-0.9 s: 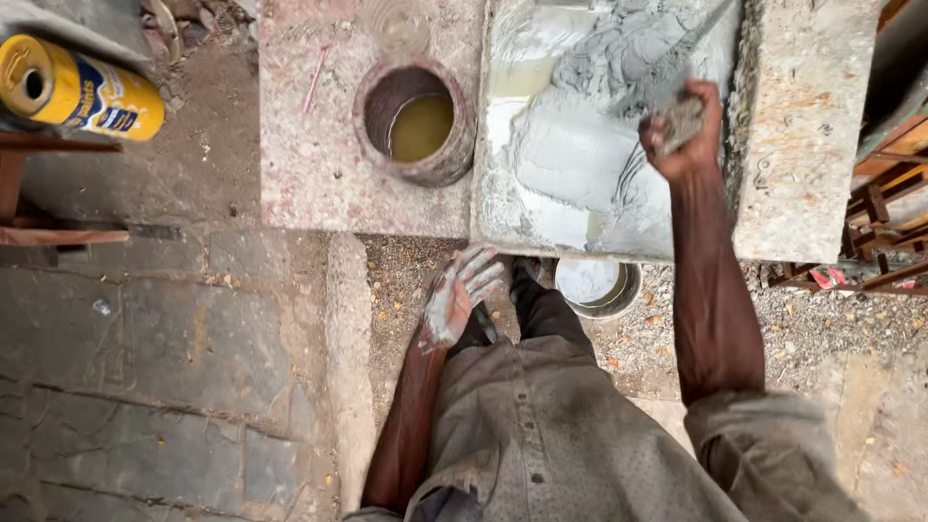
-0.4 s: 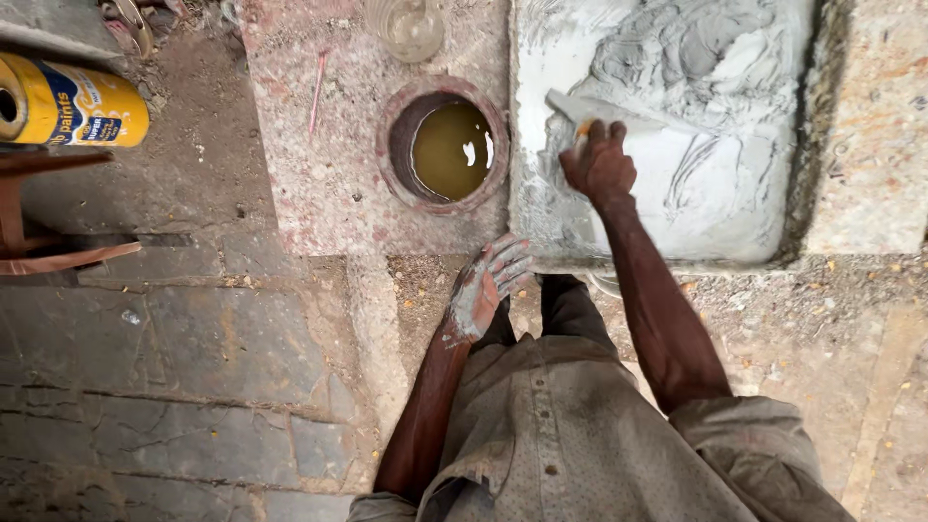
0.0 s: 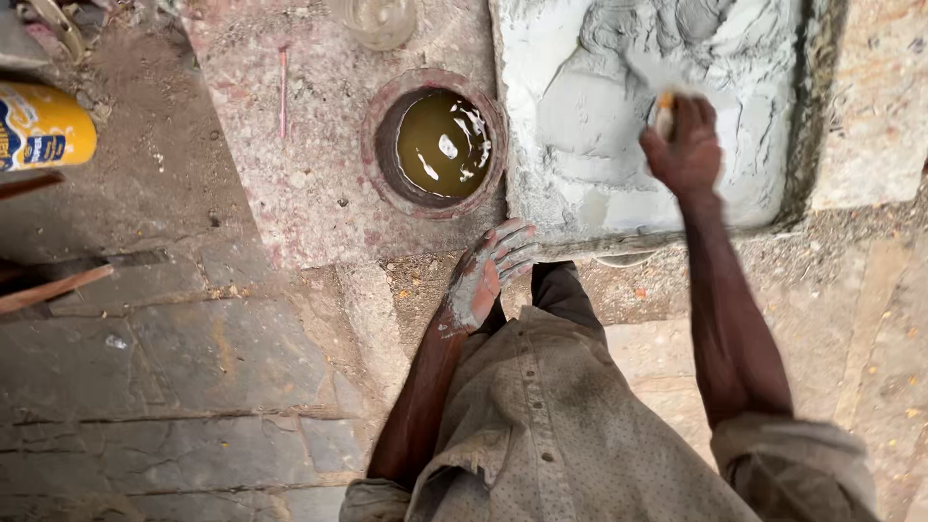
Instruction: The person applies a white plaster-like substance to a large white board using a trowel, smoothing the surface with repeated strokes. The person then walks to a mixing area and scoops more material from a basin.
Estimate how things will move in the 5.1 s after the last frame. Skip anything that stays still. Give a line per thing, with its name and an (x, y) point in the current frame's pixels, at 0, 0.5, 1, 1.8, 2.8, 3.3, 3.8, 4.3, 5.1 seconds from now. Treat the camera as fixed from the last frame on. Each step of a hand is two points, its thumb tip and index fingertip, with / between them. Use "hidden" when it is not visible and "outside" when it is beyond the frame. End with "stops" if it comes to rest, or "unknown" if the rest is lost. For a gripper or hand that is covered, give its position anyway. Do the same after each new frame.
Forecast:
wide metal putty knife: (663, 90) (686, 140) (622, 147) (638, 119) (632, 185) (632, 117) (702, 172) (724, 183) (743, 163)
left hand: (488, 246)/(513, 226) (500, 227)/(528, 212) (501, 218)/(534, 207) (511, 202)/(543, 194) (554, 116)/(622, 87) (502, 155)/(560, 117) (547, 120)/(598, 118) (601, 120)/(674, 123) (516, 139)/(578, 103)
right hand: (633, 144)/(661, 124) (658, 168)/(672, 171) (608, 186)/(635, 146) (616, 167)/(641, 138) (632, 245)/(645, 178) (614, 170)/(643, 130) (709, 214)/(703, 170) (714, 249)/(715, 198) (728, 214)/(741, 162)

